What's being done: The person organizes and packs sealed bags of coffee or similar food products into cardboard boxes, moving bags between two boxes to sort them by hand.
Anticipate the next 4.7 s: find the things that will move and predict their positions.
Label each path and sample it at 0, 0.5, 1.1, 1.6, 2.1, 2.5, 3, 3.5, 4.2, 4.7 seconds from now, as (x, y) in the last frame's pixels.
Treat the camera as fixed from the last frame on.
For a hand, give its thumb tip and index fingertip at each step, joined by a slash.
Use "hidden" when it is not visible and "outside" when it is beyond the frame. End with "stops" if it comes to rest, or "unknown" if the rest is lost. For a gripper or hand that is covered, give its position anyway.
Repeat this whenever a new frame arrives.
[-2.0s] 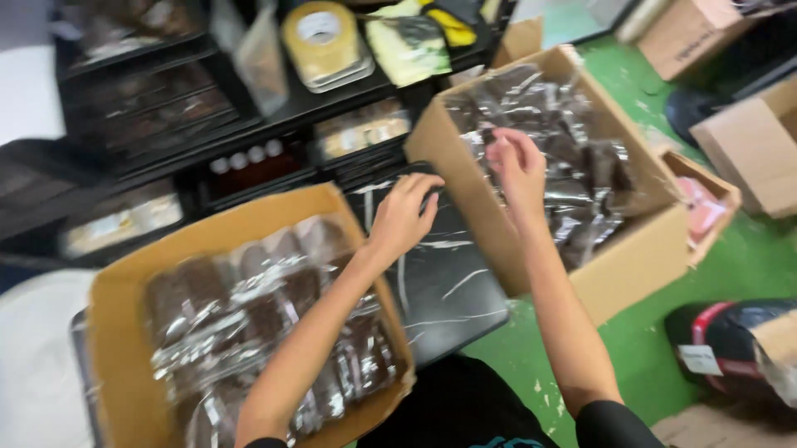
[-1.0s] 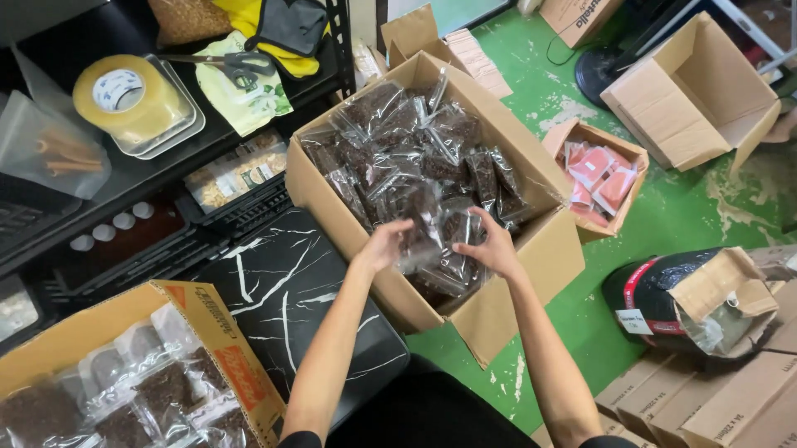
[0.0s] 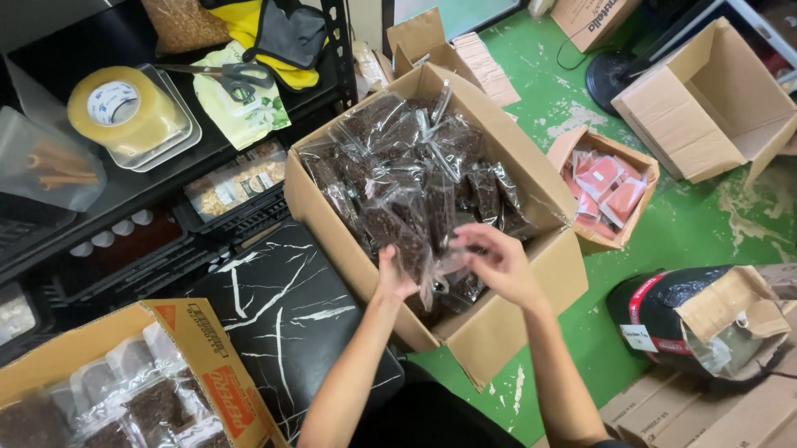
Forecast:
bunch of clear coffee bags: (405, 236) (400, 290) (273, 357) outside outside outside outside outside outside outside
clear bag of coffee: (504, 199) (493, 176) (320, 332) outside (72, 408) (58, 413) stops
clear bag of coffee: hidden hidden hidden hidden hidden hidden outside (138, 356) (95, 388) (95, 388)
clear bag of coffee: hidden hidden hidden hidden hidden hidden hidden hidden outside (154, 362)
left hand: (397, 234)/(431, 225) (395, 292)/(401, 273) (282, 389)/(289, 356) outside outside outside outside outside outside outside
right hand: (466, 256)/(456, 229) (493, 193)/(504, 161) (329, 353)/(311, 287) outside/(27, 409) (60, 409)/(52, 364) outside outside (135, 342)/(140, 320) outside (153, 384)/(134, 335)

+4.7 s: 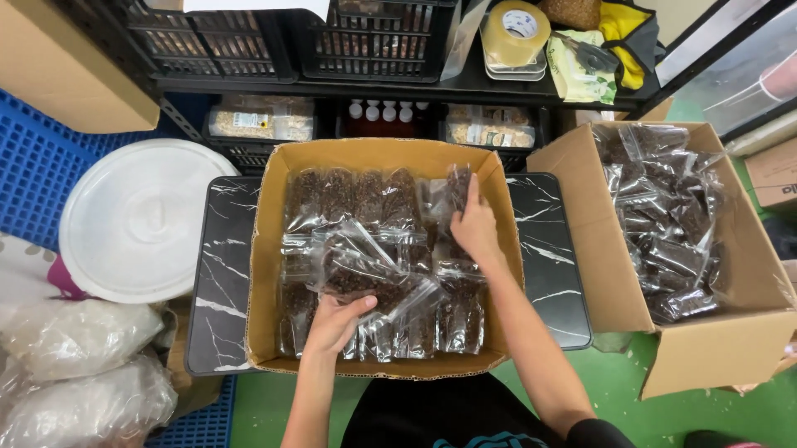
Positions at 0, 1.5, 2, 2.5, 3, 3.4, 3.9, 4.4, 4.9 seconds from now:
bunch of clear coffee bags: (371, 274) (354, 260) (348, 272) (364, 228) (305, 242) (296, 234) stops
clear bag of coffee: (458, 203) (441, 199) stops
clear zip bags of coffee: hidden hidden hidden hidden hidden hidden hidden (623, 176) (649, 177)
left hand: (375, 307)/(363, 275) (342, 259)/(321, 259) (341, 263)/(308, 262) (333, 257)/(370, 234) (263, 295)/(279, 266) (400, 233)/(414, 210) (610, 222)/(620, 204) (625, 197)/(615, 165) (645, 177)/(679, 155)
right hand: (456, 216)/(471, 175) (412, 199)/(438, 172) (423, 183)/(439, 162) (375, 231)/(375, 204) (299, 246)/(324, 224) (397, 217)/(386, 189) (653, 223)/(648, 220) (611, 190)/(607, 206) (646, 212)/(633, 215)

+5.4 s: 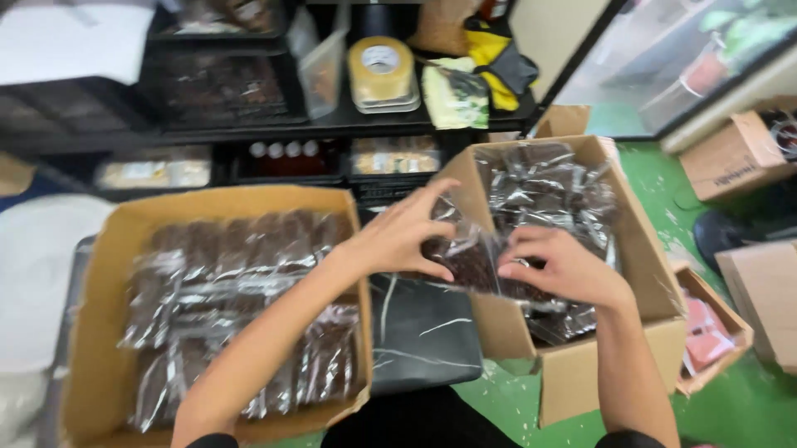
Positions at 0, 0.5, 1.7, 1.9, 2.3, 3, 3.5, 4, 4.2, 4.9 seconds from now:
clear zip bags of coffee: (461, 253) (6, 397) (156, 300) (147, 299) (130, 307) (189, 293) stops
clear zip bag of coffee: (523, 274) (236, 270) (175, 330) (221, 301) (241, 282) (224, 270) (265, 285) (290, 278) (284, 288) (284, 288)
left hand: (447, 282)/(449, 240) outside (163, 335)/(128, 301) (104, 318)/(87, 296) (53, 354)/(35, 309) (248, 317)/(244, 310) (224, 341)/(230, 310) (236, 343)/(250, 309) (248, 338)/(258, 303) (505, 262)/(511, 244)
right hand: (500, 272)/(500, 269) (245, 276)/(249, 260) (200, 314)/(179, 295) (195, 296)/(222, 258) (202, 287)/(235, 257) (286, 247)/(278, 230) (283, 294)/(278, 281) (282, 295)/(288, 268) (270, 301)/(276, 265) (575, 252)/(579, 238)

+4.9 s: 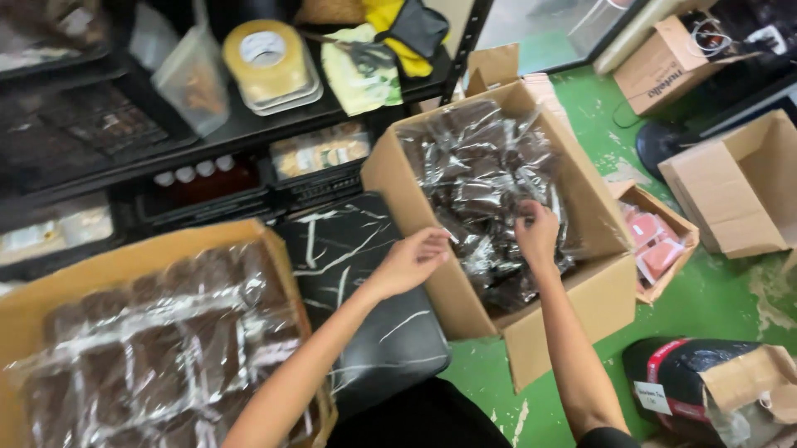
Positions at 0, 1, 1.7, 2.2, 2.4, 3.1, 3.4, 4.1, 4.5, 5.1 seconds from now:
bunch of clear coffee bags: hidden (468, 182) (494, 193) (452, 207) (459, 209) (423, 223) (431, 217) (391, 290) (308, 364) outside
clear bag of coffee: hidden hidden hidden hidden hidden hidden hidden (461, 126) (459, 114) (246, 344)
left hand: (444, 258)/(448, 236) (470, 185)/(454, 180) (484, 208)/(466, 172) (436, 182)/(462, 183) (428, 195)/(446, 197) (404, 217)/(418, 212) (411, 215)/(426, 202) (340, 304)/(361, 275) (248, 400)/(254, 351) outside
right hand: (519, 218)/(521, 204) (556, 168)/(576, 151) (526, 198)/(528, 182) (547, 190)/(537, 194) (496, 242)/(491, 249) (518, 164)/(528, 155) (524, 150)/(510, 164) (442, 137)/(459, 106) (457, 119)/(459, 100) (218, 301)/(250, 262)

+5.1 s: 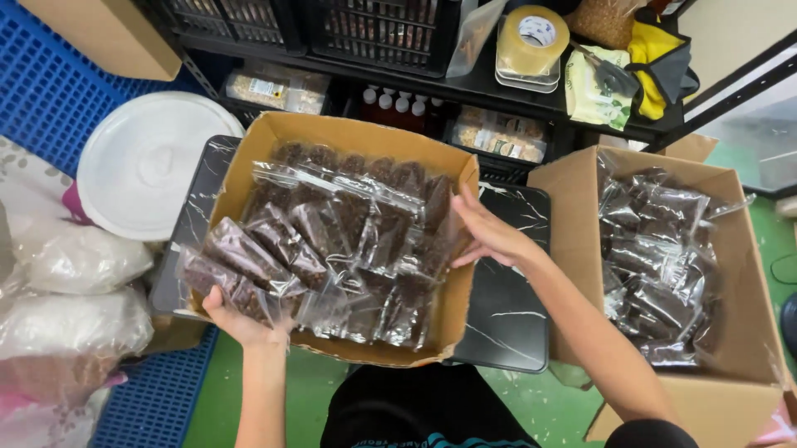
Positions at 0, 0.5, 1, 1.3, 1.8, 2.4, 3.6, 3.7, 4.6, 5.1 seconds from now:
bunch of clear coffee bags: (264, 268) (213, 273) (162, 275) (177, 276) (227, 259) (239, 244) (228, 261) (230, 262) (232, 266) (250, 265)
clear bag of coffee: (436, 243) (380, 257) (416, 227) (406, 231) (401, 238) (420, 206) (421, 247) (423, 247) (408, 213) (411, 243)
left hand: (212, 286)/(244, 247) (151, 287)/(186, 252) (79, 301)/(123, 244) (101, 304)/(142, 252) (153, 248)/(206, 209) (196, 223)/(236, 190) (185, 258)/(215, 228) (188, 261)/(217, 232) (188, 272)/(220, 241) (204, 262)/(235, 237)
right hand: (456, 195)/(465, 185) (392, 287)/(390, 234) (394, 243)/(431, 214) (386, 260)/(419, 218) (382, 238)/(403, 216) (434, 229)/(410, 197) (434, 264)/(436, 221) (432, 266)/(428, 228) (420, 241)/(420, 221) (405, 275)/(426, 240)

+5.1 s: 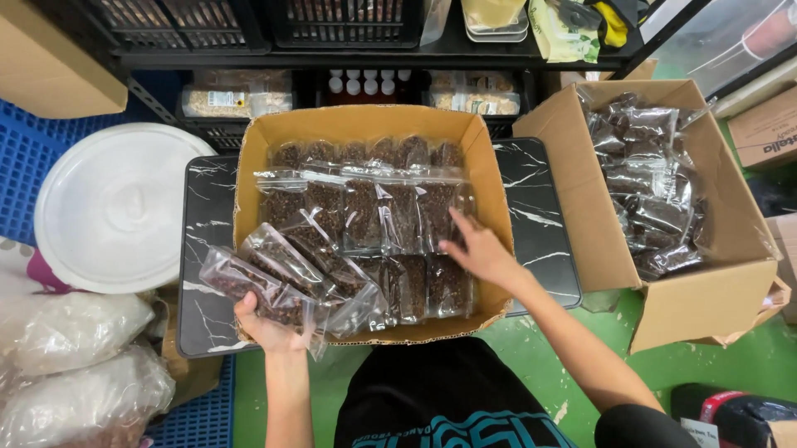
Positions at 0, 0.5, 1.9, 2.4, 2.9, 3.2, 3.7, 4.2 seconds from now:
bunch of clear coffee bags: (293, 276) (377, 281) (345, 273) (392, 274) (419, 274) (415, 260) (364, 266) (374, 258)
clear bag of coffee: hidden hidden (472, 269) (459, 263) (462, 262) (476, 276) (447, 272) (453, 270)
left hand: (248, 285)/(267, 252) (348, 257)/(367, 247) (320, 265)/(339, 246) (387, 252)/(396, 249) (418, 271)/(396, 268) (425, 293)/(424, 247) (390, 281)/(378, 251) (381, 269)/(371, 224)
right hand: (441, 248)/(451, 210) (439, 239)/(435, 204) (476, 264)/(464, 249) (454, 270)/(452, 234) (462, 266)/(462, 237) (488, 212)/(463, 212) (438, 287)/(446, 269) (437, 263)/(450, 275)

